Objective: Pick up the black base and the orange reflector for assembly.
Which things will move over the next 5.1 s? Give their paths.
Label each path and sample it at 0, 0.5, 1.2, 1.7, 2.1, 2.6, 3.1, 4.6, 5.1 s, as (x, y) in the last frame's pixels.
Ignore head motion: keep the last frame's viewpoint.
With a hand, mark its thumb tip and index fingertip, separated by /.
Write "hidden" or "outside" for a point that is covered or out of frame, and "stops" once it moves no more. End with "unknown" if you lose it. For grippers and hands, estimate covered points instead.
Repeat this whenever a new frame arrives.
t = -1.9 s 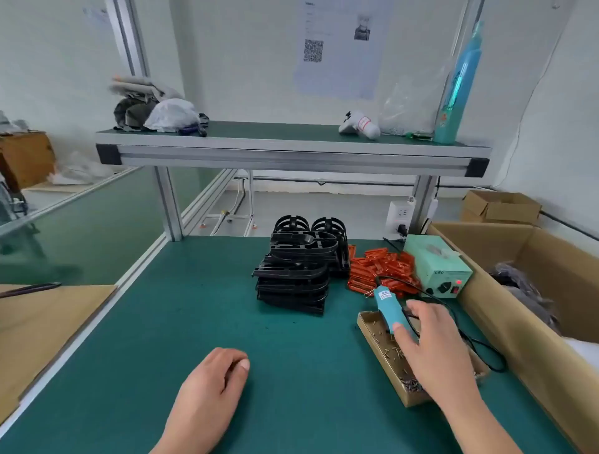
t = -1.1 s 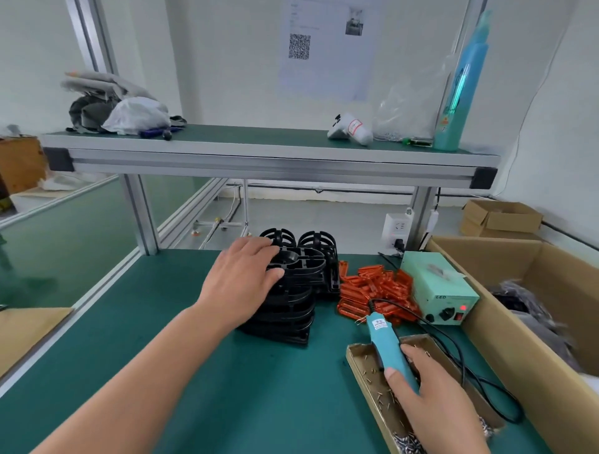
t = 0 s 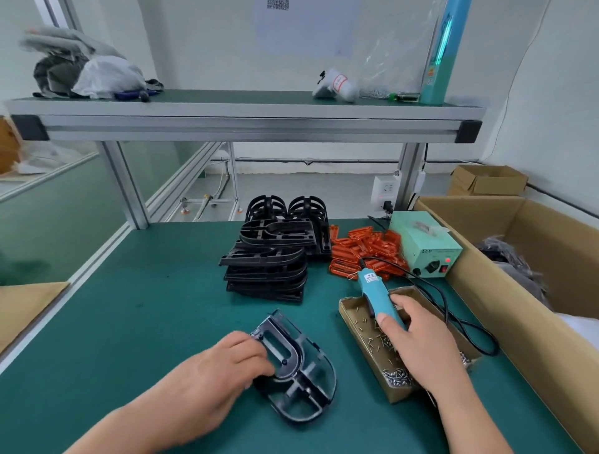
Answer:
black plastic base: (294, 367) (282, 368) (276, 357) (275, 361) (272, 361) (271, 363) (272, 362) (263, 369) (262, 370)
left hand: (248, 378)/(277, 377) (259, 354)/(277, 340) (269, 333)/(286, 311) (272, 333)/(287, 312) (270, 328)/(284, 315) (272, 332)/(285, 317) (272, 331)/(285, 318) (268, 333)/(283, 319) (268, 339)/(283, 309)
right hand: (382, 313)/(388, 292) (381, 312)/(387, 293) (386, 318)/(388, 296) (399, 262)/(390, 261) (380, 270)/(363, 255) (372, 262)/(367, 258) (376, 255)/(372, 240) (297, 336)/(281, 320) (303, 336)/(295, 329)

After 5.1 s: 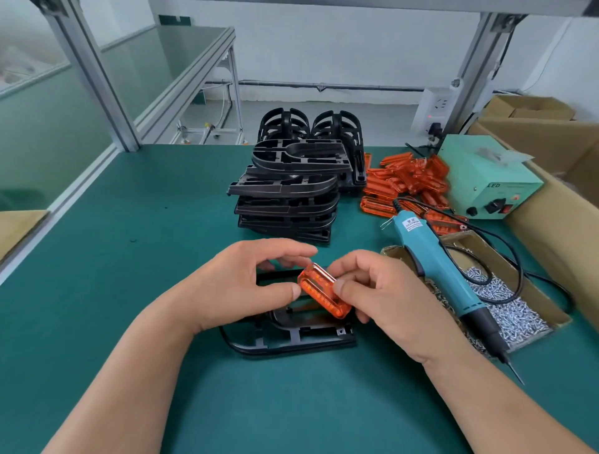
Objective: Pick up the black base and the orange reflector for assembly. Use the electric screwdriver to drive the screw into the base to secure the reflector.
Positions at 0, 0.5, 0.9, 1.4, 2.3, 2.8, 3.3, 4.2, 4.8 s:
black plastic base: (288, 323) (288, 323) (288, 324) (291, 324) (289, 324) (290, 328) (295, 328) (306, 330) (305, 325)
orange reflector: (325, 290) (320, 293) (311, 304) (318, 304) (316, 301) (311, 312) (310, 313) (323, 312) (320, 313)
teal electric screwdriver: (447, 278) (447, 278) (447, 278) (447, 278) (447, 278) (447, 278) (447, 278) (444, 269) (561, 243)
left hand: (295, 288)/(314, 252) (298, 305)/(302, 278) (296, 294)/(301, 270) (303, 301)/(310, 267) (294, 275)/(310, 269) (300, 291)/(312, 265) (300, 296)/(309, 274) (332, 313)/(314, 280) (391, 288)/(385, 277)
right hand: (337, 284)/(327, 276) (332, 285)/(327, 281) (323, 288)/(320, 289) (331, 284)/(328, 285) (336, 296)/(330, 286) (329, 305)/(329, 297) (329, 304)/(330, 291) (426, 282)/(439, 265) (540, 227)/(529, 215)

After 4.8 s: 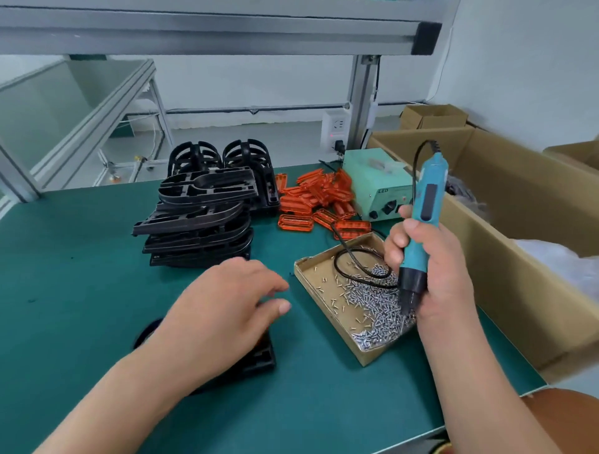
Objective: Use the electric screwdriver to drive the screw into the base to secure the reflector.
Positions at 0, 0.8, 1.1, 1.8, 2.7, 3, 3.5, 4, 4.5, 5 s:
teal electric screwdriver: (421, 234) (451, 232) (452, 231) (384, 226) (318, 221) (315, 222) (316, 223) (320, 219) (327, 221) (325, 223)
small silver screw: hidden hidden hidden (239, 269) (246, 290) (248, 298) (250, 301) (246, 294) stops
left hand: (288, 299)/(289, 290) (376, 308)/(382, 307) (388, 300)/(388, 301) (244, 262)/(247, 264) (241, 305)/(254, 297) (245, 307)/(259, 295) (248, 313)/(254, 297) (246, 308)/(249, 293) (241, 300)/(249, 290) (248, 308)/(251, 293)
right hand: (402, 224)/(398, 215) (436, 217)/(431, 211) (436, 218)/(433, 211) (384, 193)/(371, 206) (341, 182)/(310, 199) (329, 183)/(305, 201) (331, 186)/(306, 205) (324, 188)/(314, 192) (319, 192)/(322, 188) (324, 190)/(322, 193)

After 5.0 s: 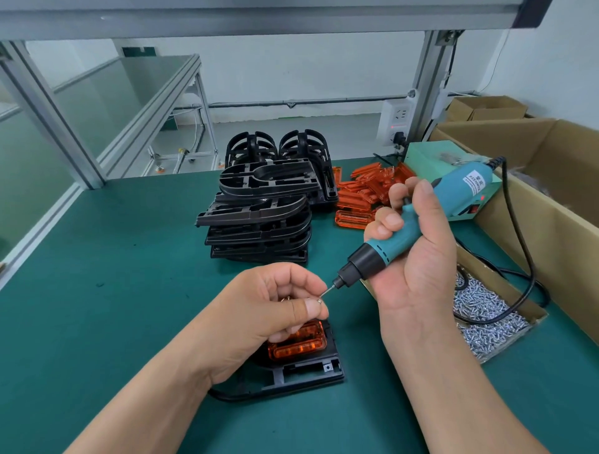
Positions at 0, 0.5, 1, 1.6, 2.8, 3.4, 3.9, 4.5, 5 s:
teal electric screwdriver: (414, 223) (410, 224) (410, 224) (398, 222) (401, 226) (379, 219) (363, 209) (326, 211) (323, 211)
small silver screw: (319, 299) (320, 301) (321, 302) (320, 304) (323, 313) (321, 330) (320, 330) hidden hidden
left hand: (322, 312)/(322, 296) (322, 314)/(323, 300) (320, 315)/(323, 299) (318, 310)/(320, 298) (292, 289)/(293, 283) (308, 315)/(297, 280) (309, 315)/(294, 285) (309, 318)/(287, 301) (308, 317)/(284, 302)
right hand: (410, 185)/(406, 188) (405, 187)/(401, 191) (404, 188)/(400, 192) (392, 188)/(386, 193) (390, 196)/(389, 197) (353, 205)/(357, 196) (326, 213)/(329, 194) (278, 238)/(286, 204) (284, 230)/(283, 196)

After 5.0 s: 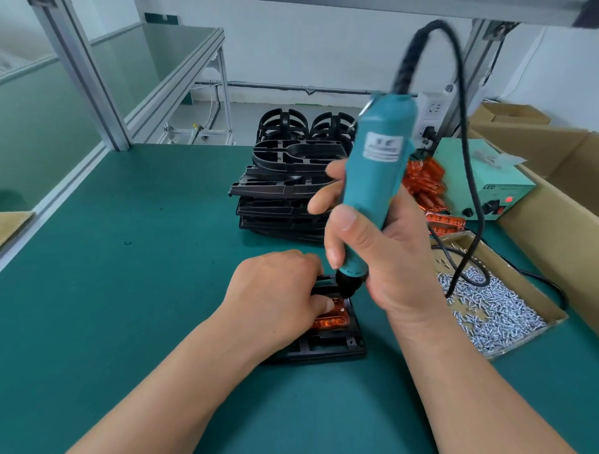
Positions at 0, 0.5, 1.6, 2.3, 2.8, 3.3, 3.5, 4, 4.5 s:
black plastic base: (307, 335) (303, 327) (303, 327) (303, 327) (303, 327) (303, 327) (303, 327) (303, 327) (295, 323)
teal electric screwdriver: (373, 187) (432, 197) (439, 203) hidden hidden (453, 194) (450, 193) (430, 203) (386, 207)
small silver screw: hidden hidden hidden (341, 273) (341, 273) (339, 273) (339, 274) (332, 278) (304, 306)
left hand: (334, 294)/(311, 277) (283, 244)/(310, 231) (327, 264)/(337, 270) (339, 274)/(349, 273) (338, 278)/(351, 270) (337, 279)/(346, 268) (335, 280)/(345, 267) (324, 271)/(339, 263) (295, 281)/(293, 268)
right hand: (333, 202)/(332, 170) (420, 174)/(415, 165) (440, 173)/(432, 172) unknown

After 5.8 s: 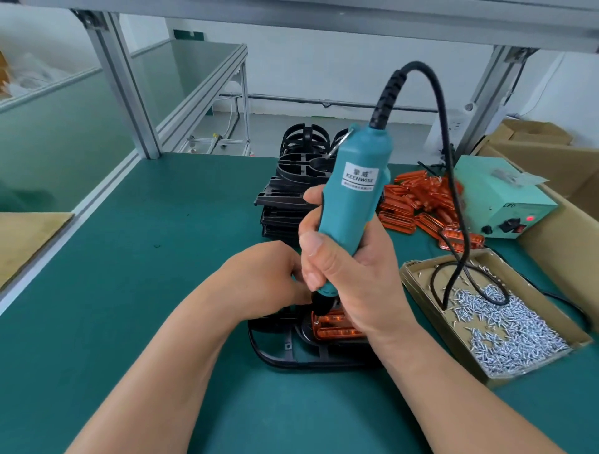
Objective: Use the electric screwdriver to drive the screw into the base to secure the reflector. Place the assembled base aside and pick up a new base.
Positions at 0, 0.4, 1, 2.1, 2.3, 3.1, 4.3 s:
black plastic base: (314, 334) (317, 333) (293, 323) (152, 229) (145, 222) stops
black plastic base: (314, 168) (314, 168) (314, 168) (314, 168) (314, 168) (328, 169) (315, 220)
orange reflector: (339, 324) (339, 324) (314, 316) (167, 222) (173, 215) stops
teal electric screwdriver: (350, 211) (388, 200) (440, 207) (426, 212) (425, 213) (430, 214) (441, 220)
small silver screw: (363, 320) (363, 320) (336, 316) hidden hidden hidden hidden
small silver screw: hidden (317, 323) (291, 314) hidden hidden hidden hidden
left hand: (311, 288)/(298, 291) (316, 288)/(303, 292) (292, 281)/(296, 274) (151, 205)/(156, 186) (189, 193)/(191, 195) (319, 172)/(328, 155) (307, 255)/(313, 241)
right hand: (302, 229)/(308, 195) (355, 206)/(345, 172) (438, 183)/(431, 176) (425, 185)/(419, 176) (424, 185)/(418, 177) (433, 185)/(427, 177) (441, 191)/(437, 187)

